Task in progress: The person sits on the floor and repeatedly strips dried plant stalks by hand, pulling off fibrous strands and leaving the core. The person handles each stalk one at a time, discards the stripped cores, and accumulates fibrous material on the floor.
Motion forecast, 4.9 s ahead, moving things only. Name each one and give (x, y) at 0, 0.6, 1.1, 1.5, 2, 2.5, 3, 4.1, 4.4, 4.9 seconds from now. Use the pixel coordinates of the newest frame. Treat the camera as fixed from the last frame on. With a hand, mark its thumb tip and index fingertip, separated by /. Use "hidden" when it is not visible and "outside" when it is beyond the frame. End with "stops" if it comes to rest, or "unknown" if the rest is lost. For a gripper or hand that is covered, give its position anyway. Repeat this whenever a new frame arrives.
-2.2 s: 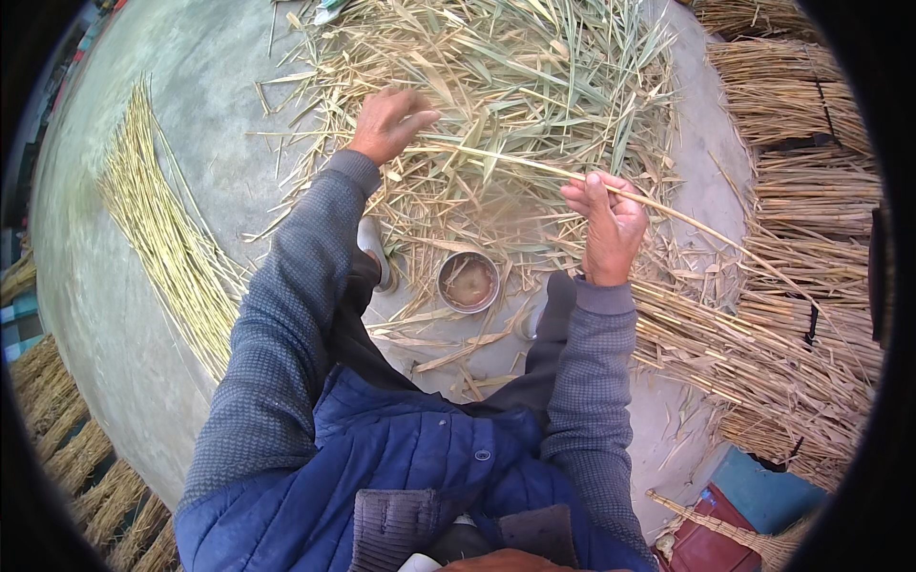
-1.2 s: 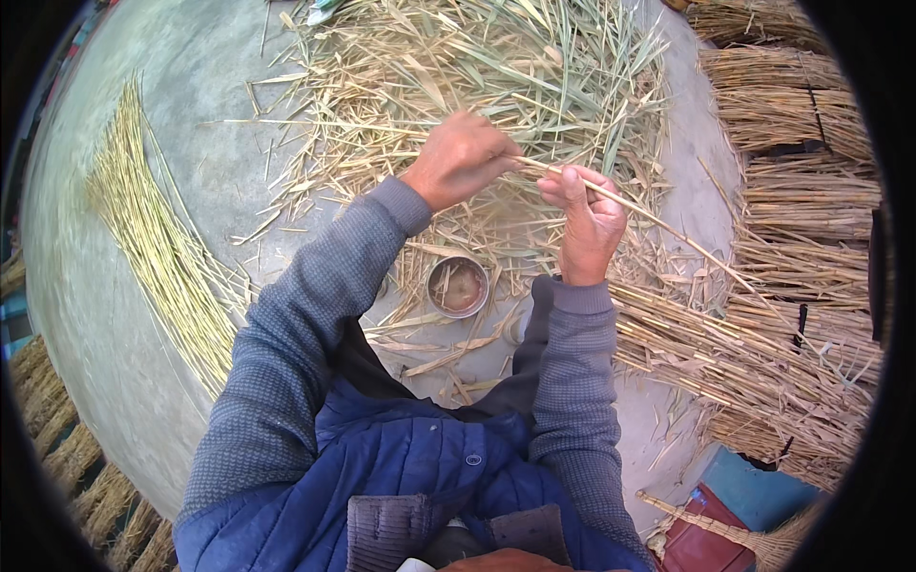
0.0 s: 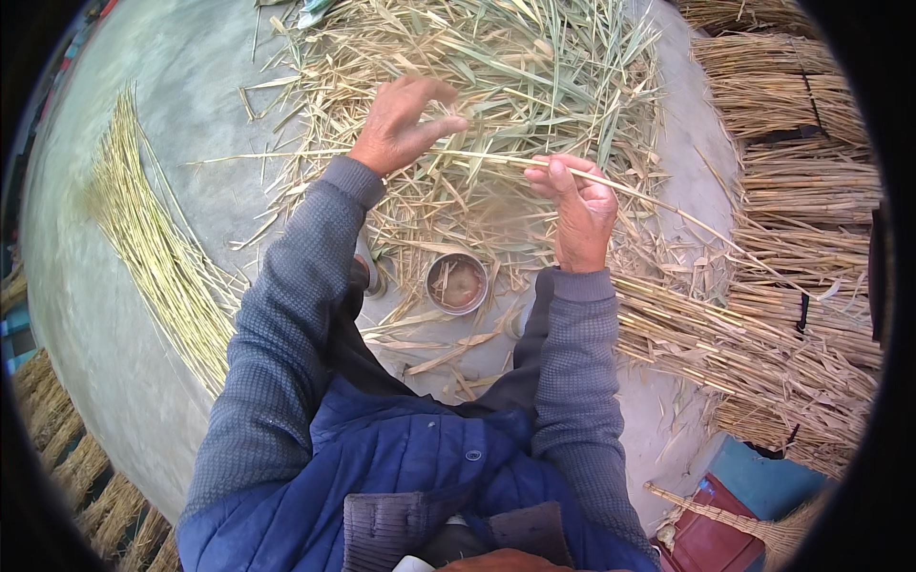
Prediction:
thin reed stalk with green leaves: (518, 162) (520, 141) (512, 155) (496, 158) (507, 144) (527, 155) (511, 146) (512, 147) (521, 148) (528, 156)
left hand: (460, 127)/(449, 106) (423, 140)/(413, 132) (499, 160)/(491, 154) (401, 67)/(398, 68) (470, 140)/(462, 132) (523, 164)/(520, 151) (428, 79)/(418, 65) (467, 110)/(463, 108) (477, 131)/(470, 114) (515, 165)/(513, 147)
right hand: (558, 165)/(554, 158) (607, 160)/(597, 157) (559, 156)/(554, 151) (572, 164)/(569, 162) (575, 157)/(570, 153) (558, 159)/(553, 158) (579, 167)/(573, 166) (579, 164)/(571, 166) (583, 167)/(576, 165) (572, 162)/(562, 158)

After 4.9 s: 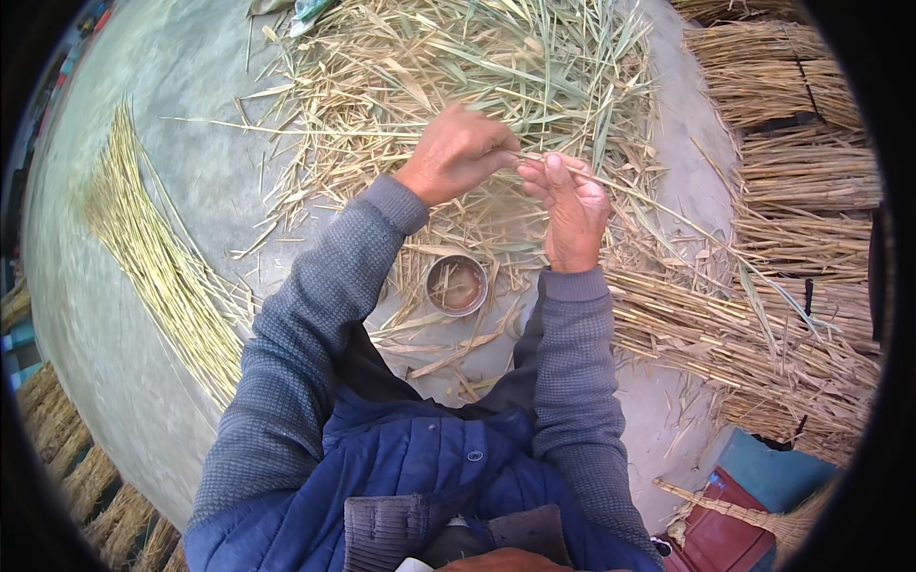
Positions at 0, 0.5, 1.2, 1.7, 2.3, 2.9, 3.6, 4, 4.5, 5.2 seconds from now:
thin reed stalk with green leaves: (518, 154) (504, 148) (513, 147) (516, 153) (495, 161) (501, 151) (491, 150) (484, 152) stops
left hand: (505, 165)/(503, 147) (437, 72)/(426, 63) (481, 112)/(481, 106) (510, 163)/(502, 153) (440, 89)/(428, 78) (493, 152)/(484, 149) (468, 153)/(457, 147) (461, 155)/(449, 148) (450, 159)/(437, 152) (434, 154)/(422, 148)
right hand: (562, 159)/(553, 155) (569, 161)/(564, 159) (576, 160)/(570, 156) (576, 158)/(562, 159) (574, 167)/(556, 169) (599, 160)/(585, 163) (645, 171)/(632, 184) (644, 173)/(631, 186) (642, 174)/(631, 170) (650, 176)/(639, 182)

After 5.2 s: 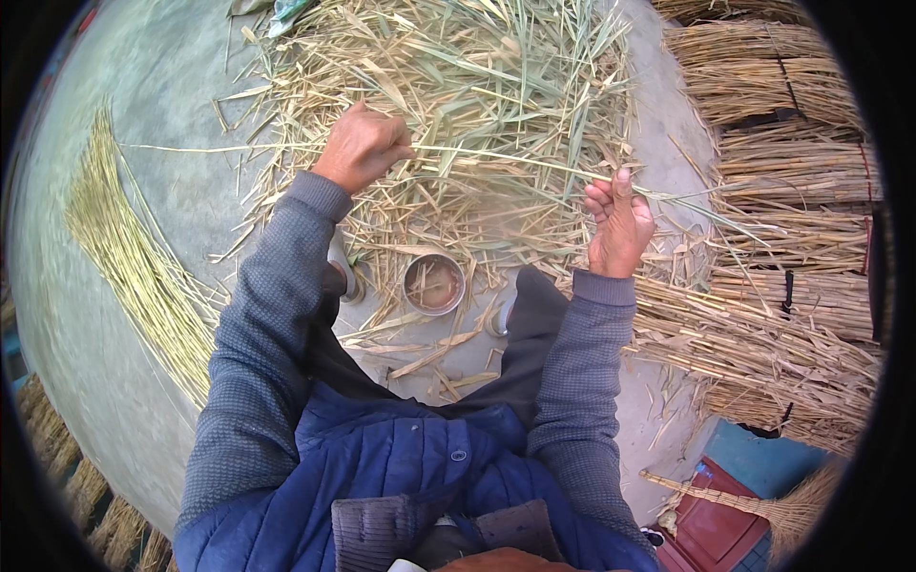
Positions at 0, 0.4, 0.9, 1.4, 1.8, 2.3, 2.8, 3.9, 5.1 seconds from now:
thin reed stalk with green leaves: (458, 150) (452, 154) (359, 144) (238, 185) (145, 288) hidden hidden hidden hidden
thick reed stalk with dry leaves: hidden hidden hidden hidden hidden hidden hidden (750, 321) (663, 230)
left hand: (410, 153)/(397, 148) (420, 160)/(407, 154) (400, 155)/(388, 147) (330, 207)/(319, 204) (201, 342)/(197, 344) (221, 250)/(220, 235) (382, 254)/(388, 233) (420, 246)/(416, 228) (461, 192)/(460, 164)
right hand: (625, 172)/(614, 178) (561, 168)/(564, 161) (563, 192)/(571, 182) (522, 178)/(534, 161) (465, 231)/(470, 209) (449, 273)/(455, 265) (411, 288)/(417, 289) (659, 239)/(661, 234) (721, 239)/(717, 237)

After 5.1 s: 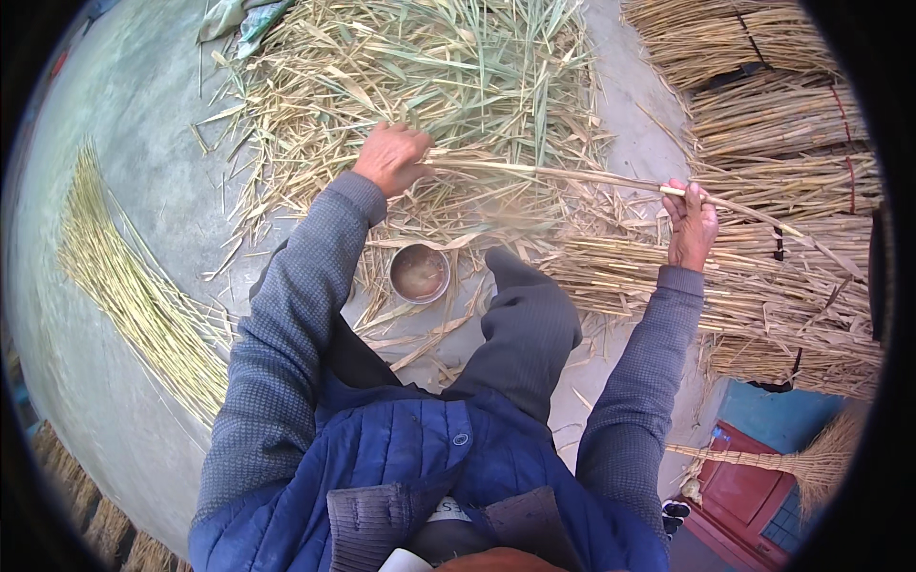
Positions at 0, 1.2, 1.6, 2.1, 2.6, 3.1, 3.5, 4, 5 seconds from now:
thick reed stalk with dry leaves: (630, 183) (558, 138) (572, 156) (544, 151) (537, 146) (517, 138) (550, 146) (535, 146) (552, 154)
left hand: (429, 175)/(426, 149) (328, 113)/(316, 102) (448, 159)/(447, 141) (457, 168)/(455, 148) (358, 133)/(349, 113) (404, 152)/(403, 141) (320, 97)/(316, 100) (423, 155)/(417, 129) (421, 114)/(417, 111)
right hand: (692, 185)/(689, 185) (625, 138)/(615, 144) (528, 136)/(535, 147) (527, 127)/(532, 156) (536, 123)/(535, 152) (528, 111)/(527, 147) (536, 120)/(534, 150) (490, 128)/(489, 139) (563, 137)/(555, 151)

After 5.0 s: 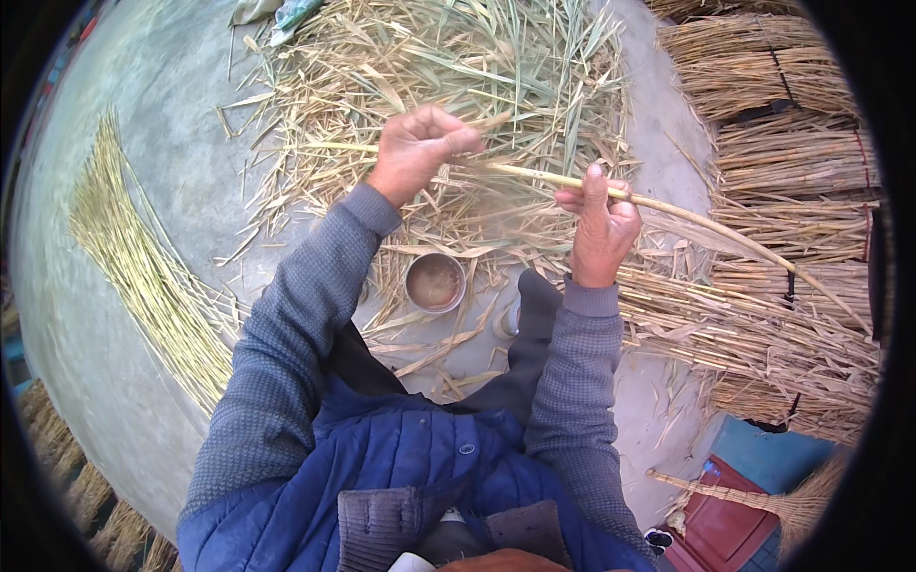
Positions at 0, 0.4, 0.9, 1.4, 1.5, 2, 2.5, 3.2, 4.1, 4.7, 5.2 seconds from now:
thick reed stalk with dry leaves: (587, 184) (581, 176) (583, 176) (577, 178) (578, 180) (571, 181) (550, 174) (552, 170) (594, 203) (559, 171) (554, 165)
left hand: (459, 129)/(455, 125) (446, 151)/(437, 123) (411, 98)/(407, 98) (449, 151)/(442, 143) (438, 133)/(432, 136) (460, 166)/(454, 153) (479, 181)/(479, 156) (455, 168)/(453, 152) (431, 114)/(425, 115) (491, 172)/(488, 155) (470, 167)/(472, 147)
right hand: (599, 169)/(589, 181) (603, 156)/(589, 177) (617, 157)/(601, 183) (585, 167)/(579, 178) (586, 171)/(581, 179) (537, 165)/(531, 163) (556, 164)/(553, 163) (589, 166)/(581, 170) (622, 201)/(622, 200) (632, 175)/(626, 179) (601, 166)/(597, 166)

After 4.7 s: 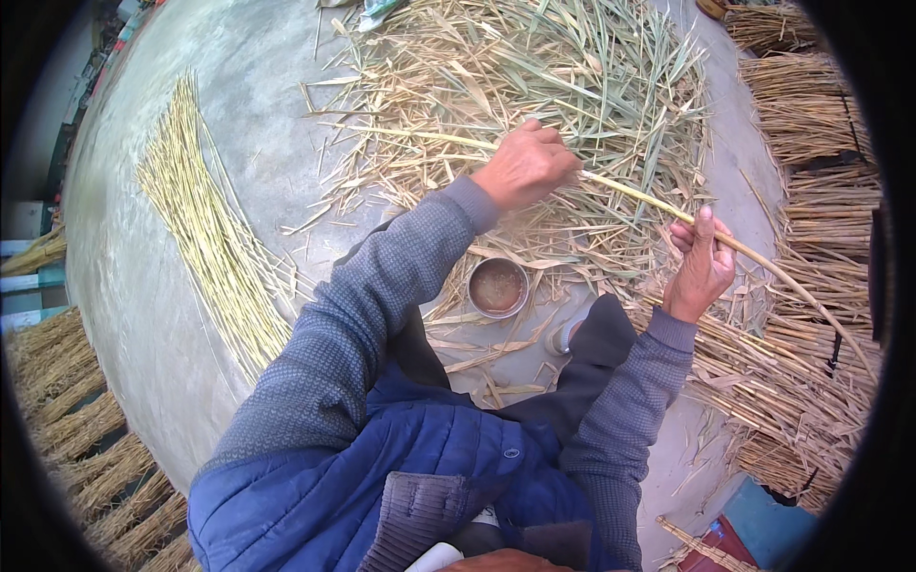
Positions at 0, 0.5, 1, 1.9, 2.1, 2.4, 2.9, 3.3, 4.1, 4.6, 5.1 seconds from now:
left hand: (570, 186)/(570, 168) (551, 177)/(555, 158) (571, 180)/(567, 166) (565, 170)/(560, 155) (564, 165)/(561, 158) (526, 107)/(522, 112) (557, 162)/(549, 159) (556, 151)/(551, 136) (583, 177)/(581, 172) (552, 161)/(544, 152) (534, 124)/(528, 124)
right hand: (707, 210)/(700, 213) (678, 196)/(674, 196) (658, 185)/(654, 183) (676, 185)/(664, 196) (676, 188)/(665, 198) (686, 200)/(679, 205) (675, 202)/(678, 195) (667, 199)/(670, 191) (673, 199)/(671, 195) (677, 207)/(678, 196) (687, 214)/(686, 206)

